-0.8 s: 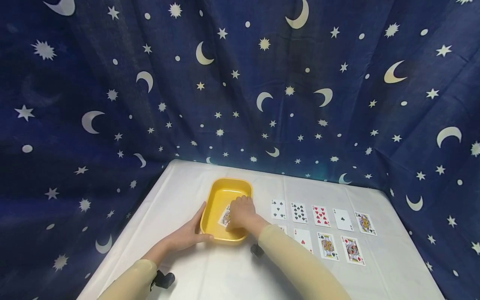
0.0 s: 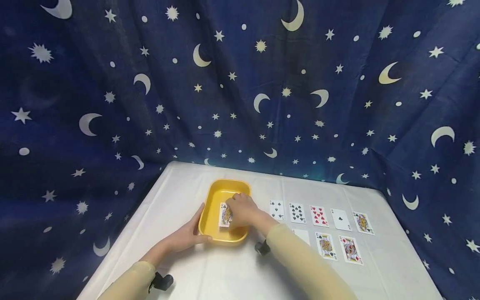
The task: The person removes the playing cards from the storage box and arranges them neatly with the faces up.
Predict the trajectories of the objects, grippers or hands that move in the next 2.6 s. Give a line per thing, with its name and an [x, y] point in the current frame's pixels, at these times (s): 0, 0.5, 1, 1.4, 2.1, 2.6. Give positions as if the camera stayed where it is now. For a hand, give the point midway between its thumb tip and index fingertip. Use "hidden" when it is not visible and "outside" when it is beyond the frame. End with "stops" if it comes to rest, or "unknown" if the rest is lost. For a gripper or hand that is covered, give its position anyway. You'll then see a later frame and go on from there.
queen of clubs playing card: [227, 215] [260, 206] [307, 217] [347, 232] [375, 252] hidden
right hand: [229, 218] [261, 207] [309, 218] [351, 236] [380, 257] unknown

